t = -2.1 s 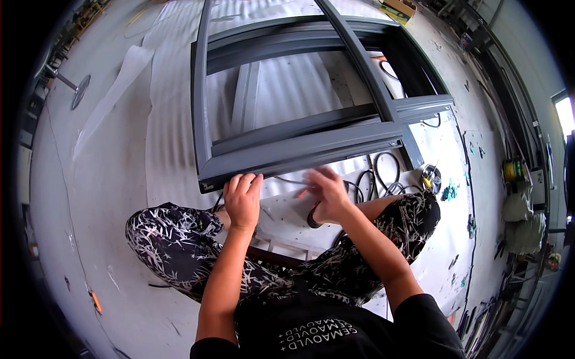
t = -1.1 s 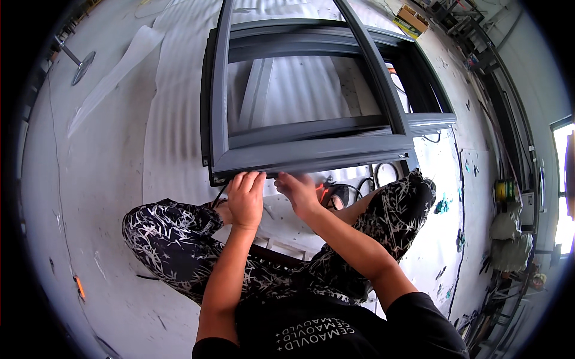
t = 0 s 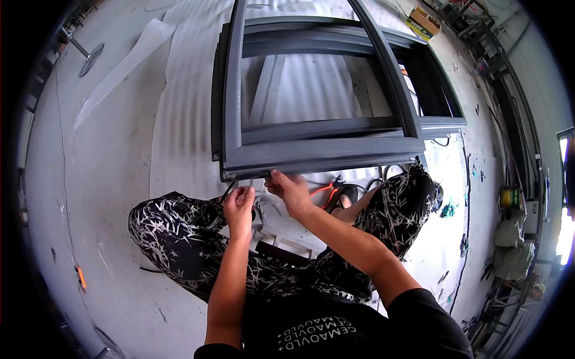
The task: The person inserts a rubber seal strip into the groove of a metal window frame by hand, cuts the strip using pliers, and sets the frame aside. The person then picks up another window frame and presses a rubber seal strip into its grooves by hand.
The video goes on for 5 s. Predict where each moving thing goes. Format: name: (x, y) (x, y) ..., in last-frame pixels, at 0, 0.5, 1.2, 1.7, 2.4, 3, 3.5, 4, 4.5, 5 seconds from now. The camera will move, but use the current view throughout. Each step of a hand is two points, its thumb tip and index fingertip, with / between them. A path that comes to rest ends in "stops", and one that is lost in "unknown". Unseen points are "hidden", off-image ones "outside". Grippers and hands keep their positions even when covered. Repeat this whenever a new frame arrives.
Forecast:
dark gray metal window frame: (313, 76) (311, 75) (316, 78) (319, 77) (316, 77) (318, 79) (319, 75) (322, 68) (348, 72) (396, 76)
short black rubber seal strip: (231, 188) (224, 195) (258, 179) (253, 177) (232, 189) (232, 192) (232, 192) (234, 192) hidden hidden
left hand: (249, 189)/(248, 189) (263, 183)/(262, 175) (253, 183)/(253, 178) (250, 184)/(252, 179) (217, 190)/(215, 189) (205, 188)/(202, 185) (200, 184)/(197, 181) (204, 178)/(204, 175) (336, 223)/(338, 224) (369, 207)/(370, 204)
right hand: (275, 171)/(272, 174) (275, 173)/(272, 177) (271, 176)/(268, 178) (261, 177)/(259, 176) (248, 180)/(247, 180) (264, 182)/(265, 187) (363, 170)/(363, 174) (363, 166)/(360, 172) (363, 193)/(376, 175) (408, 186)/(424, 167)

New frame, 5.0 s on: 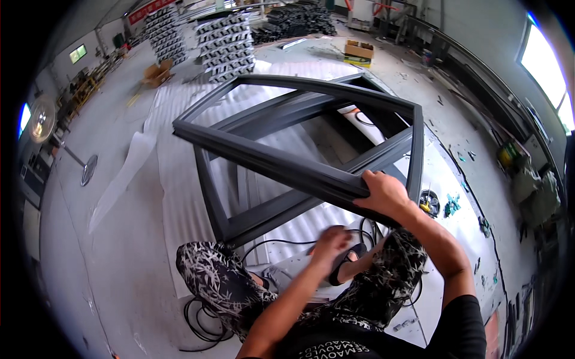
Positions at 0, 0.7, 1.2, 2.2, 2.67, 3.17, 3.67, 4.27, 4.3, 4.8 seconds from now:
dark gray metal window frame: (314, 130) (360, 167) (304, 156) (433, 259) (434, 253) (451, 276) (460, 285) (463, 314) (460, 313) (432, 324)
left hand: (344, 231)/(346, 229) (238, 216)/(252, 210) (226, 184)/(242, 177) (300, 199)/(318, 196) (337, 167)/(346, 167) (419, 160)/(424, 165) (478, 283)/(470, 289) (358, 174)/(363, 179) (345, 169)/(351, 174) (292, 193)/(298, 194)
right hand: (358, 202)/(368, 182) (420, 278)/(434, 259) (387, 277)/(404, 262) (417, 352)/(434, 347) (408, 350)/(418, 347) (430, 356)/(429, 358) (463, 320)/(454, 319) (463, 323)/(460, 330) (460, 320)/(459, 328) (416, 318)/(422, 326)

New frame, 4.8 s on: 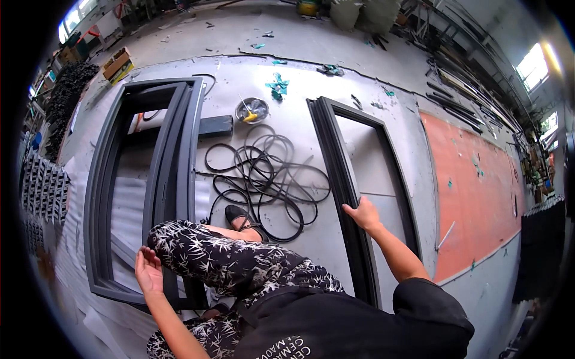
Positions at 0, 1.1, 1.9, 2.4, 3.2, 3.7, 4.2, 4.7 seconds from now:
dark gray metal window frame: (368, 193) (379, 178) (405, 187) (404, 184) (393, 181) (369, 160) stops
dark gray metal window frame: (144, 184) (144, 184) (144, 184) (144, 184) (144, 184) (144, 184) (144, 193) (154, 191)
left hand: (139, 252)/(143, 247) (154, 245)/(158, 242) (180, 263)/(180, 258) (186, 271)/(185, 267) (187, 274)/(185, 270) (191, 267)/(188, 264) (192, 270)/(190, 268) (187, 261)/(198, 269)
right hand: (345, 207)/(362, 204) (396, 132)/(390, 148) (459, 171)/(471, 170) (461, 174)/(471, 169) (360, 222)/(365, 218) (358, 225)/(360, 224) (277, 207)/(280, 204) (195, 168)/(201, 178)

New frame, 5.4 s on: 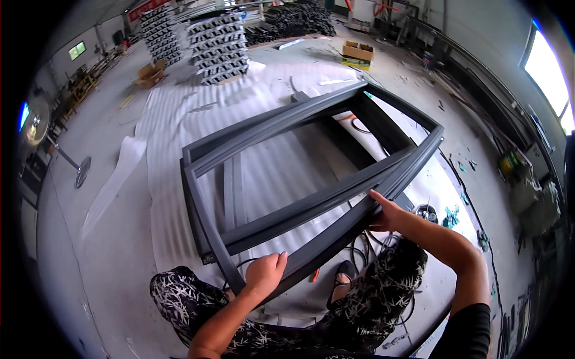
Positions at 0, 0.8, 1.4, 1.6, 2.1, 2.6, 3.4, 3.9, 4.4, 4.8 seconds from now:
dark gray metal window frame: (305, 180) (279, 163) (259, 193) stops
orange-handled pliers: (315, 274) (315, 274) (315, 274) (315, 274) (311, 270) (352, 266) (356, 279) (321, 266) (290, 296) (288, 328)
long black rubber seal strip: (368, 247) (368, 247) (368, 247) (368, 247) (368, 247) (368, 247) (368, 247) (292, 261) (255, 305) (245, 291)
left hand: (286, 255)/(277, 266) (244, 223)/(240, 232) (212, 228)/(211, 225) (177, 229)/(177, 230) (175, 236)/(177, 237) (188, 238)/(188, 237) (203, 236)/(202, 233) (242, 264)/(240, 258) (256, 308)/(266, 314) (244, 304)/(254, 298)
right hand: (371, 193)/(368, 211) (331, 173)/(333, 186) (331, 250)/(343, 251) (327, 257)/(335, 258) (310, 263)/(321, 263) (352, 253)/(355, 254) (350, 274)/(352, 278) (311, 258)/(305, 255) (284, 275)/(272, 278) (292, 343)/(277, 329)

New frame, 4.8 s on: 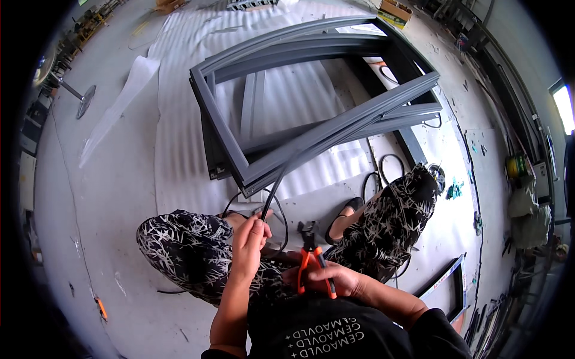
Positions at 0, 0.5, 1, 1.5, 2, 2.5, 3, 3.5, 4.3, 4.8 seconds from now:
dark gray metal window frame: (310, 90) (310, 90) (310, 90) (310, 90) (310, 90) (310, 90) (310, 90) (310, 90) (310, 90) (283, 99)
orange-handled pliers: (312, 256) (294, 243) (291, 249) (296, 249) (296, 249) (321, 217) (319, 187) stops
long black rubber seal strip: (269, 202) (270, 216) (270, 226) (276, 226) (278, 225) (240, 217) (247, 202) (239, 203) (257, 204) (256, 203)
left hand: (259, 222)/(270, 216) (261, 234)/(261, 221) (261, 244)/(259, 230) (265, 245)/(265, 233) (266, 244)/(265, 233) (236, 225)/(236, 221) (247, 212)/(252, 207) (225, 190)/(229, 191) (243, 187)/(242, 191) (247, 190)/(249, 193)
right hand: (311, 276)/(289, 259) (300, 269)/(292, 233) (301, 267)/(292, 236) (307, 265)/(299, 241) (308, 265)/(302, 244) (326, 223)/(337, 218) (259, 243)/(255, 231) (265, 226)/(266, 222) (269, 216)/(271, 214) (270, 214)/(271, 211)

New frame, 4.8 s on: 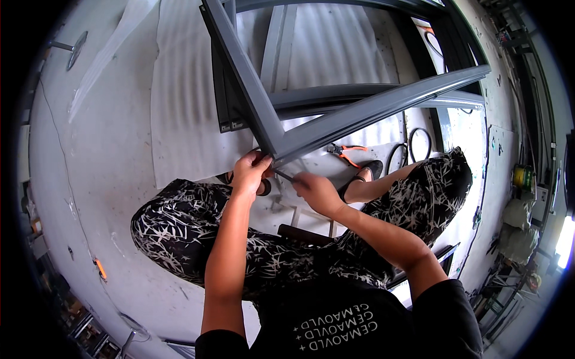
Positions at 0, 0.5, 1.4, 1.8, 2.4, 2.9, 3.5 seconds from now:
dark gray metal window frame: (334, 49) (337, 51) (336, 53) (338, 51) (340, 56) (344, 58) (349, 57)
left hand: (269, 155)/(270, 157) (256, 137)/(261, 137) (244, 114)/(251, 118) (256, 137)/(259, 136) (269, 154)/(272, 157) (283, 174)/(285, 175) (283, 176)/(286, 175)
right hand: (295, 187)/(296, 183) (299, 184)/(299, 181) (301, 191)/(301, 187) (304, 187)/(305, 180) (310, 175)/(304, 170) stops

